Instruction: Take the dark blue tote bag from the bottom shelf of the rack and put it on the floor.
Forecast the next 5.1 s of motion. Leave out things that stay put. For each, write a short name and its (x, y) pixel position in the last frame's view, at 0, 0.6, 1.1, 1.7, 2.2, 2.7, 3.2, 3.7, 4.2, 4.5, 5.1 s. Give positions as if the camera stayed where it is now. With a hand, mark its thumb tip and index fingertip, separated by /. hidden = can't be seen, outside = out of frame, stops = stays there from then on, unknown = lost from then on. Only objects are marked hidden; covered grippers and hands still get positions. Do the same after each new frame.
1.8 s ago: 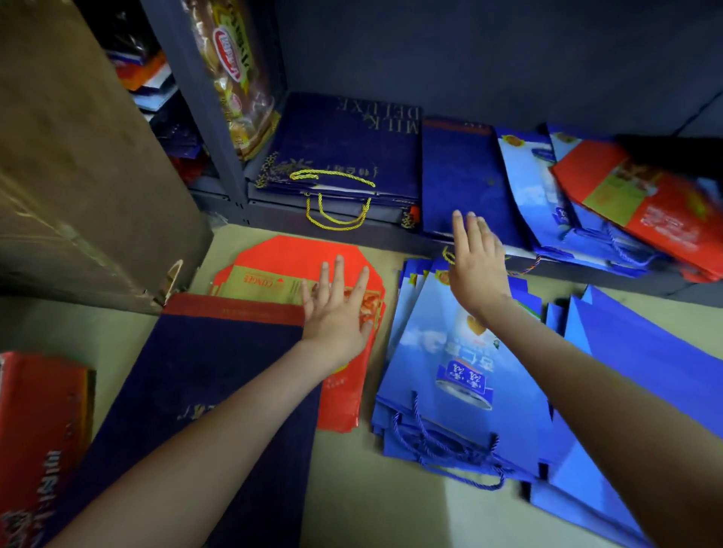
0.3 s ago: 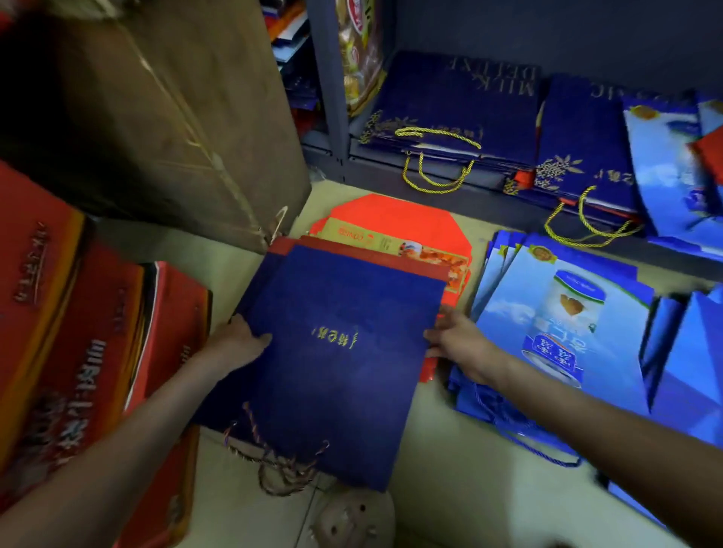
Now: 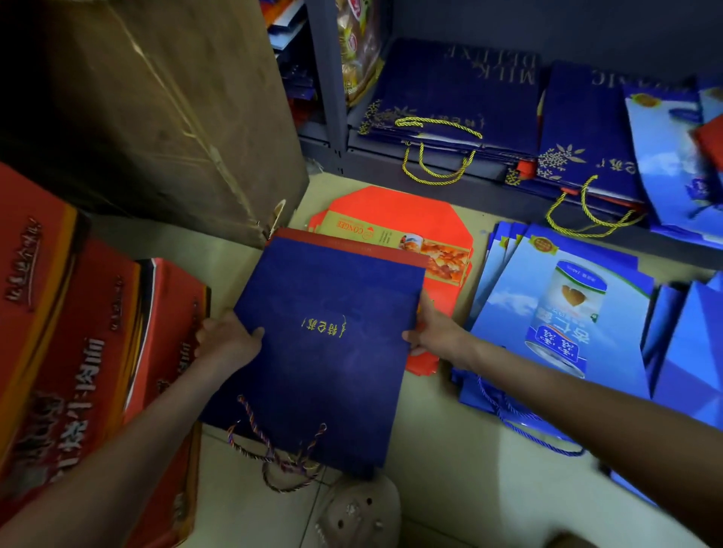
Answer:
dark blue Milk Deluxe tote bag: (458, 96) (458, 96) (454, 90) (452, 106) (425, 208) (326, 339) (317, 354) (348, 321) stops
dark blue Milk Deluxe tote bag: hidden hidden hidden hidden (446, 104) (446, 104) (446, 104) (446, 104) (442, 109) (415, 176) (325, 338)
left hand: (261, 326)/(228, 314) (396, 231)/(390, 180) (452, 153)/(471, 115) (430, 171)/(438, 163) (404, 254)/(396, 212) (291, 350)/(268, 284) (307, 326)/(300, 264) (431, 188)/(447, 140) (426, 173)/(422, 174) (428, 261)/(435, 231) (282, 330)/(254, 281)
right hand: (401, 335)/(411, 281) (477, 246)/(487, 200) (534, 205)/(544, 157) (540, 147)/(552, 135) (484, 253)/(485, 219) (410, 355)/(421, 330) (380, 366)/(399, 301) (479, 227)/(504, 181) (511, 163)/(529, 155) (481, 208)/(503, 160) (387, 386)/(416, 312)

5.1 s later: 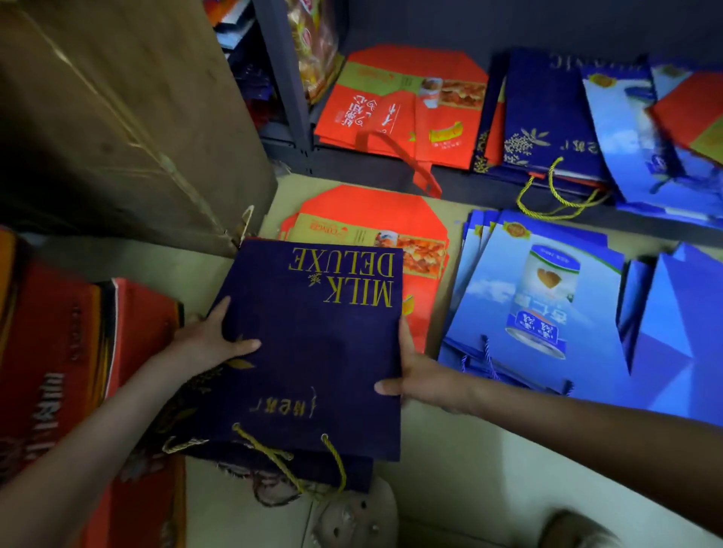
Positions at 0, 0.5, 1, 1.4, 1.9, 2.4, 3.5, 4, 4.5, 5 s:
dark blue Milk Deluxe tote bag: (305, 345) (297, 361) (328, 313) (328, 313) (328, 313) (328, 313) (266, 346) (268, 340) (267, 340) (263, 345)
red congee tote bag: (404, 105) (404, 105) (404, 105) (403, 101) (424, 150) (475, 247) (502, 252) (503, 245) (401, 276) (362, 231)
stack of dark blue tote bags: hidden hidden hidden hidden hidden hidden (309, 431) (323, 435) (314, 412) (329, 427)
left hand: (260, 341)/(227, 293) (293, 311)/(276, 259) (407, 164)/(432, 119) (419, 147)/(434, 126) (410, 200)/(430, 174) (420, 312)/(417, 260) (401, 340)/(400, 307) (405, 326)/(396, 287) (387, 293)/(379, 268) (404, 326)/(400, 300)
right hand: (372, 387)/(396, 308) (374, 375)/(389, 308) (462, 206)/(471, 156) (475, 203)/(478, 153) (484, 144)/(481, 138) (549, 271)/(542, 200) (587, 280)/(561, 206) (577, 269)/(584, 193) (417, 297)/(447, 247) (462, 285)/(467, 236)

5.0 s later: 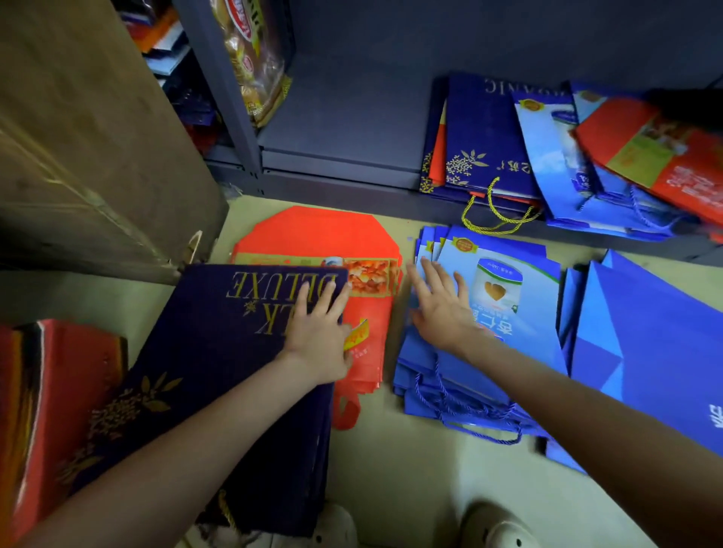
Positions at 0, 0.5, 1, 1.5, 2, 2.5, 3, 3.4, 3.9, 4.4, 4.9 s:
dark blue Milk Deluxe tote bag: (215, 379) (222, 357) (222, 357) (222, 357) (222, 357) (222, 357) (222, 357) (222, 357) (222, 357) (222, 357) hidden
light blue almond drink tote bag: (563, 158) (563, 158) (540, 204) (450, 282) (492, 323) stops
dark blue Milk Organic tote bag: (488, 136) (488, 136) (488, 136) (488, 136) (488, 136) (488, 136) (511, 139) (474, 201) (335, 299) (261, 375) (232, 344)
left hand: (356, 351)/(353, 323) (445, 262)/(451, 211) (497, 214)/(460, 193) (374, 319)/(380, 266) (429, 327)/(424, 294) (442, 273)/(438, 225) (420, 251)/(418, 208) (423, 224)/(401, 191) (253, 343)/(254, 289) (226, 387)/(205, 329) (380, 248)/(375, 208)
right hand: (412, 305)/(414, 257) (557, 223)/(564, 173) (498, 273)/(494, 245) (488, 296)/(521, 242) (527, 338)/(541, 309) (512, 217)/(515, 168) (510, 208)/(504, 177) (441, 258)/(434, 245) (419, 296)/(431, 248) (353, 376)/(340, 324) (476, 223)/(482, 192)

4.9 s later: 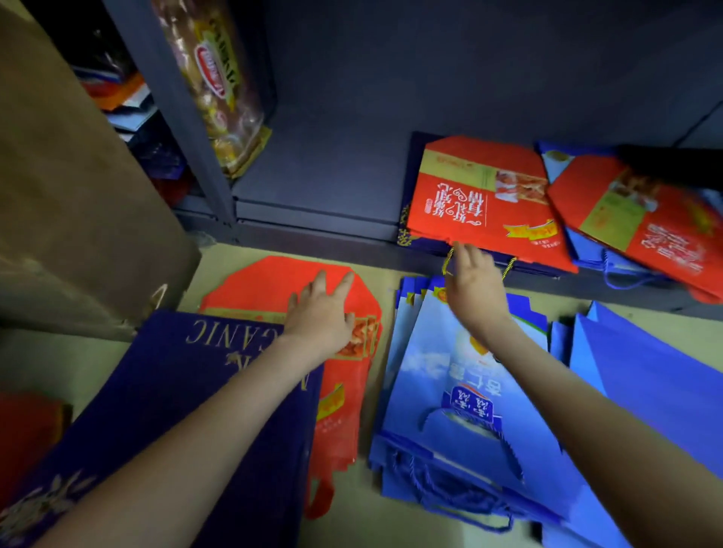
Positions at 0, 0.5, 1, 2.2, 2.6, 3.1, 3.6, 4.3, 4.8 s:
dark blue Milk Organic tote bag: (192, 424) (192, 424) (192, 424) (165, 451) (167, 446) (153, 409) (166, 399) (170, 376) (156, 356)
red congee tote bag: (488, 201) (485, 198) (387, 255) (456, 329) (451, 324) (371, 337) (334, 334) (306, 365) (339, 301)
stack of dark blue tote bags: hidden hidden hidden outside outside (195, 545) (190, 542) (174, 534) (130, 532)
left hand: (354, 308)/(349, 264) (373, 290)/(373, 247) (343, 292)/(303, 246) (323, 466)/(324, 375) (311, 447)/(313, 387) (273, 415)/(290, 320) (275, 416)/(274, 311) (256, 408)/(255, 292) (232, 406)/(217, 278)
right hand: (456, 279)/(460, 247) (475, 251)/(472, 232) (399, 336)/(389, 313) (534, 366)/(537, 313) (526, 361)/(530, 307) (422, 361)/(451, 304) (391, 344)/(390, 299) (354, 383)/(376, 337) (412, 334)/(425, 282)

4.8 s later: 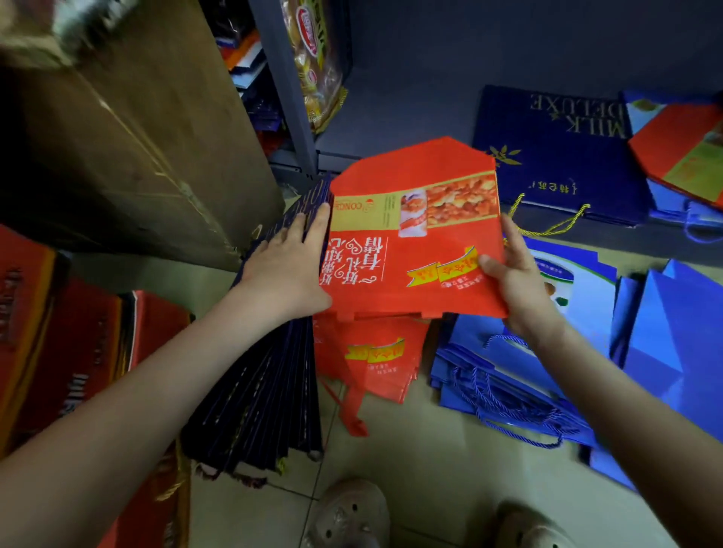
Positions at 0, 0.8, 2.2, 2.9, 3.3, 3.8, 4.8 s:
dark blue Milk Organic tote bag: (265, 271) (245, 308) (313, 264) stops
red congee tote bag: (416, 232) (401, 231) (376, 237) stops
dark blue Milk Deluxe tote bag: (556, 156) (556, 156) (556, 156) (530, 166) (456, 218) (298, 365) (318, 303)
stack of dark blue tote bags: (262, 379) (251, 379) (353, 388) (353, 388) (353, 388) (353, 388) hidden
left hand: (334, 299)/(326, 197) (319, 292)/(307, 187) (433, 310)/(418, 254) (433, 181)/(418, 169) (387, 254)/(378, 197) (238, 362)/(212, 336) (565, 241)/(571, 197)
right hand: (481, 261)/(496, 215) (463, 265)/(484, 215) (544, 247)/(555, 201) (531, 221)/(527, 198) (524, 243)/(551, 214) (346, 353)/(363, 301) outside

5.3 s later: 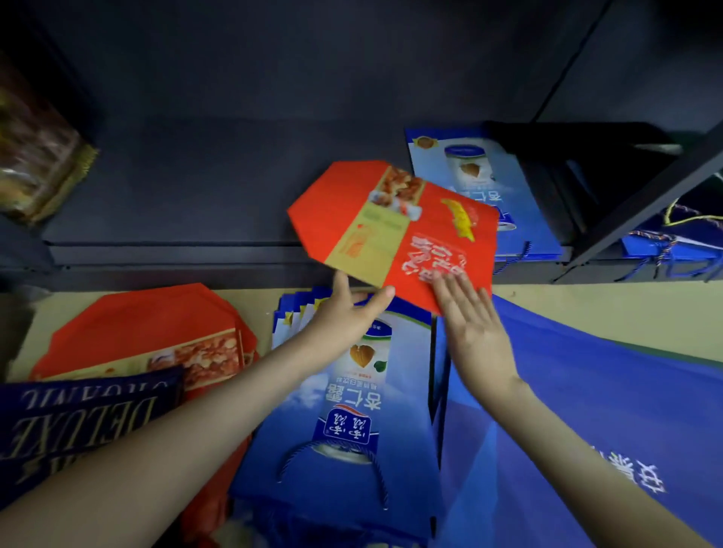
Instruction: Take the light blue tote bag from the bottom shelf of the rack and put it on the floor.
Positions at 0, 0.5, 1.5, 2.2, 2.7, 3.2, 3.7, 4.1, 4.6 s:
dark blue Milk Organic tote bag: (102, 390) (102, 390) (102, 373) (59, 357) (50, 358) (80, 380) stops
dark blue Milk Deluxe tote bag: (73, 446) (73, 446) (25, 546) (19, 518) (36, 510) (74, 475) stops
red congee tote bag: (398, 232) (243, 308) (320, 390) (268, 367) (163, 401) (143, 345) stops
light blue almond drink tote bag: (486, 192) (486, 192) (486, 192) (486, 192) (486, 192) (486, 192) (480, 204) (376, 296) (341, 353)
left hand: (391, 284)/(351, 259) (212, 357)/(192, 308) (170, 517)/(193, 422) (100, 495)/(110, 434) (73, 457)/(45, 388) (242, 458)/(279, 377) (283, 350)/(274, 293) (311, 351)/(300, 314) (242, 429)/(256, 373)
right hand: (464, 319)/(443, 273) (326, 367)/(367, 308) (408, 381)/(401, 354) (356, 365)/(348, 327) (199, 428)/(222, 360) (433, 308)/(436, 256) (451, 299)/(449, 267) (309, 399)/(319, 375) (373, 419)/(409, 381)

